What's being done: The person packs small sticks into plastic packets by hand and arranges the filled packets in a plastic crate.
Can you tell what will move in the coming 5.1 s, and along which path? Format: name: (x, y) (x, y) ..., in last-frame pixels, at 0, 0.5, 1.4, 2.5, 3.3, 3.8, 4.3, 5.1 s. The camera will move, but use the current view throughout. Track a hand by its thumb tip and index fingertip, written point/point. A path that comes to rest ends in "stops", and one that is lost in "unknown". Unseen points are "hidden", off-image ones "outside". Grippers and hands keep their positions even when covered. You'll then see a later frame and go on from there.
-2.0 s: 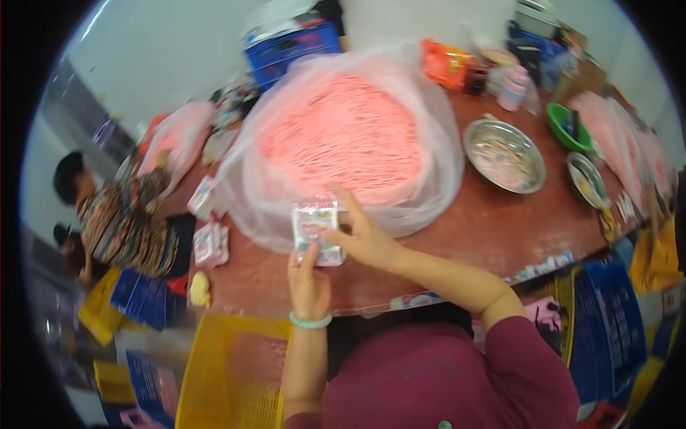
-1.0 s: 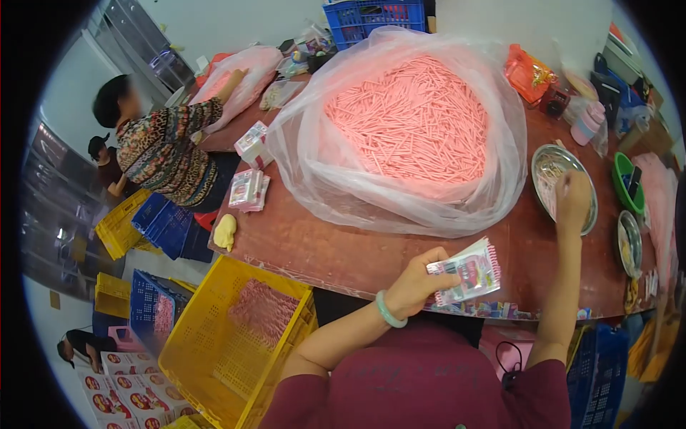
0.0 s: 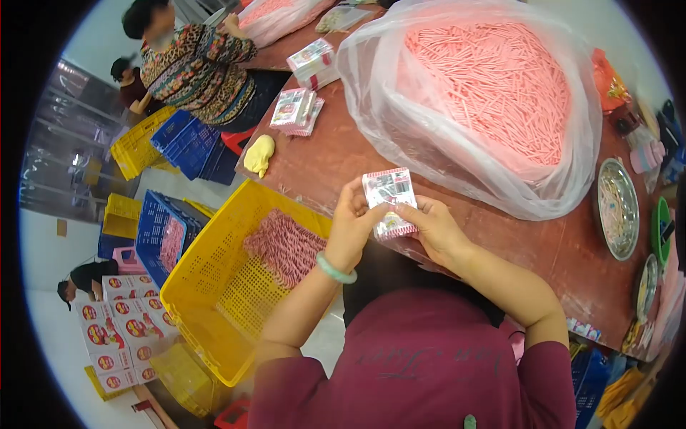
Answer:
left hand: (388, 206)/(376, 179) (390, 199)/(380, 170) (409, 141)/(435, 122) (411, 130)/(419, 129) (406, 133)/(419, 124) (414, 144)/(416, 131) (414, 131)/(412, 114) (418, 120)/(430, 96)
right hand: (400, 205)/(388, 203) (407, 219)/(395, 200) (466, 179)/(459, 147) (464, 179)/(466, 147) (450, 193)/(456, 158) (486, 189)/(485, 170) (475, 198)/(477, 185) (521, 196)/(527, 175)

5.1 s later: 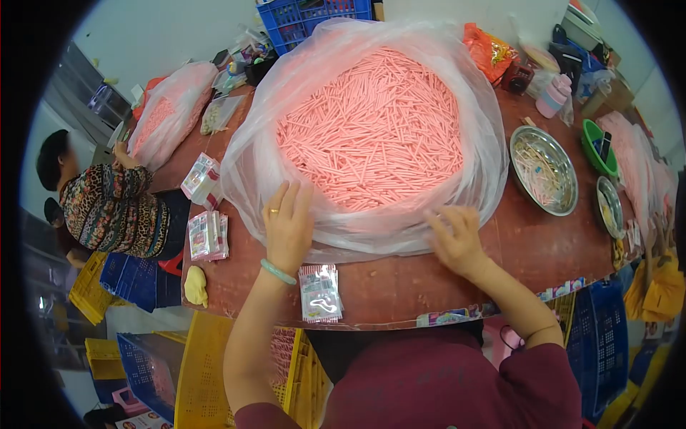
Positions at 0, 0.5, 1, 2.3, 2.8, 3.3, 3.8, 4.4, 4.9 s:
small bunch of pink sticks: hidden hidden hidden hidden hidden hidden hidden (450, 170) (468, 147)
left hand: (308, 213)/(308, 186) (335, 230)/(339, 200) (410, 237)/(421, 214) (313, 284)/(307, 276) (309, 296)/(291, 288) (308, 295)/(300, 289) (319, 293)/(302, 289) (302, 291)/(295, 294) (291, 297)/(294, 291)
right hand: (434, 234)/(430, 215) (462, 209)/(450, 188) (473, 177)/(461, 165) (444, 165)/(445, 165) (442, 169)/(444, 164) (443, 169)/(442, 159) (445, 171)/(447, 167) (443, 172)/(443, 166) (460, 146)/(462, 146)

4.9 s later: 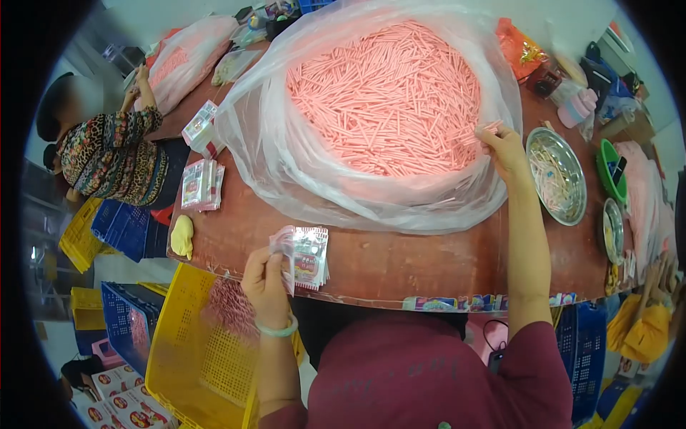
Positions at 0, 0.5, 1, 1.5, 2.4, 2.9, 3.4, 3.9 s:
clear packet with striped edges: (283, 257) (375, 231) (379, 234) (386, 231) (447, 179) (445, 144) (419, 132) (390, 115)
small bunch of pink sticks: (486, 133) (454, 132) (419, 179) (427, 189) (455, 135) (450, 117) (419, 133) (390, 118)
left hand: (277, 257)/(280, 251) (359, 224)/(364, 208) (362, 225)/(366, 208) (372, 218)/(373, 199) (448, 168)/(444, 140) (444, 137)/(439, 104) (427, 126)/(427, 105) (369, 97)/(385, 87)
right hand: (478, 131)/(480, 132) (447, 133)/(444, 126) (413, 187)/(413, 178) (422, 197)/(424, 185) (451, 131)/(447, 134) (456, 93)/(430, 82) (440, 73)/(415, 64) (450, 86)/(428, 75)

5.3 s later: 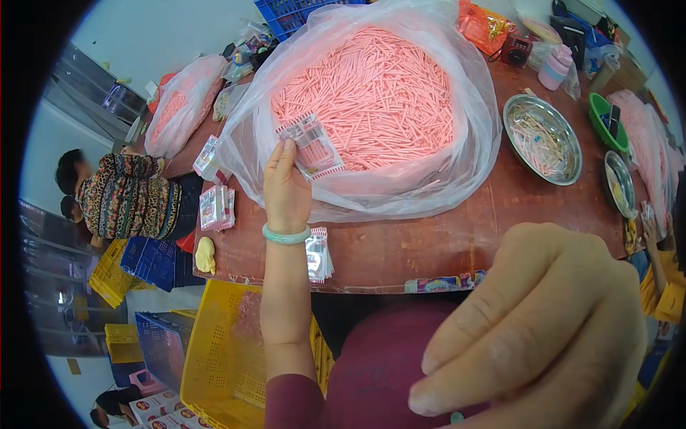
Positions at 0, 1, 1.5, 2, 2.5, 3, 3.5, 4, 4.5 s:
clear packet with striped edges: (311, 147) (294, 208) (238, 342) (292, 361) hidden hidden hidden hidden hidden
small bunch of pink sticks: (312, 149) (298, 215) (241, 344) hidden hidden hidden hidden hidden hidden
left hand: (286, 143)/(294, 129) (296, 203)/(292, 175) (235, 338)/(235, 338) (291, 358)/(291, 359) (295, 359)/(294, 357) (226, 344)/(225, 344) (263, 294)/(257, 287) (271, 261)/(267, 253) (270, 261)/(266, 253)
right hand: (474, 398)/(433, 405) (297, 185)/(301, 181) (295, 166)/(290, 159) (318, 139)/(315, 132) (334, 125)/(335, 126) (453, 108)/(458, 111) (446, 104)/(449, 106) (420, 106)/(420, 102) (388, 122)/(388, 117)

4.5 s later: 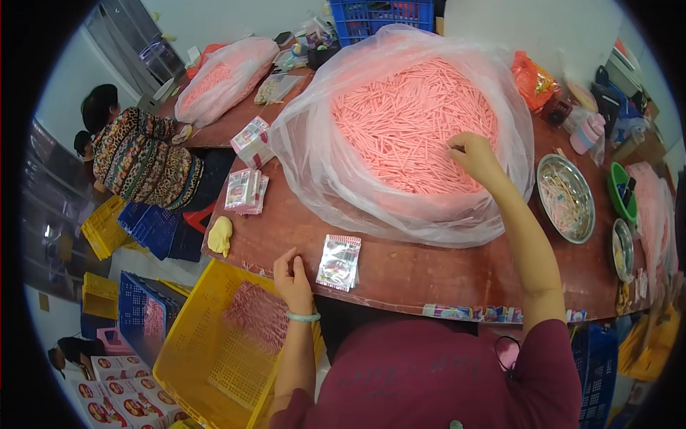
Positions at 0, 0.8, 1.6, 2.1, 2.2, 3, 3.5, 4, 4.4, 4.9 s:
clear packet with striped edges: hidden hidden hidden hidden hidden (326, 255) (340, 235) (381, 213) (388, 202) (391, 197)
small bunch of pink sticks: hidden (398, 154) hidden hidden hidden (406, 146) (425, 128) (409, 132) (432, 114) (425, 131)
left hand: (297, 259)/(295, 250) (297, 257)/(295, 251) (334, 257)/(318, 248) (327, 253)/(321, 255) (323, 251)/(319, 254) (316, 255)/(313, 243) (338, 226)/(336, 223) (377, 207)/(380, 195) (378, 198)/(384, 194) (382, 189)/(390, 193)
right hand: (446, 155)/(446, 150) (406, 157)/(400, 152) (401, 161)/(400, 151) (401, 157)/(400, 148) (402, 158)/(400, 149) (408, 156)/(408, 152) (415, 138)/(417, 135) (402, 147)/(403, 142) (421, 119)/(422, 119) (420, 135)/(418, 127)

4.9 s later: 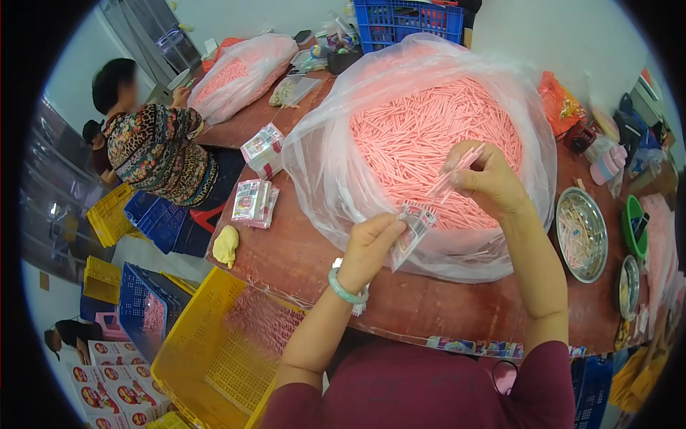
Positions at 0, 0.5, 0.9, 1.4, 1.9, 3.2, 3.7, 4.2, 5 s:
clear packet with striped edges: (409, 235) (419, 232) (432, 217) (446, 161) (426, 169) (279, 371) hidden hidden hidden
small bunch of pink sticks: (456, 173) (453, 179) (467, 167) (446, 162) (427, 176) hidden hidden hidden hidden
left hand: (401, 226)/(409, 230) (408, 218)/(414, 223) (422, 204)/(429, 210) (435, 152)/(444, 153) (425, 179)/(427, 161) (275, 362)/(281, 368) (267, 305)/(265, 298) (343, 286)/(331, 279) (346, 282)/(331, 276)
right hand: (450, 178)/(448, 166) (446, 186)/(445, 176) (461, 178)/(459, 168) (450, 145)/(436, 122) (429, 155)/(420, 132) (400, 175)/(392, 166) (469, 161)/(464, 152) (484, 138)/(479, 133) (464, 130)/(450, 125)

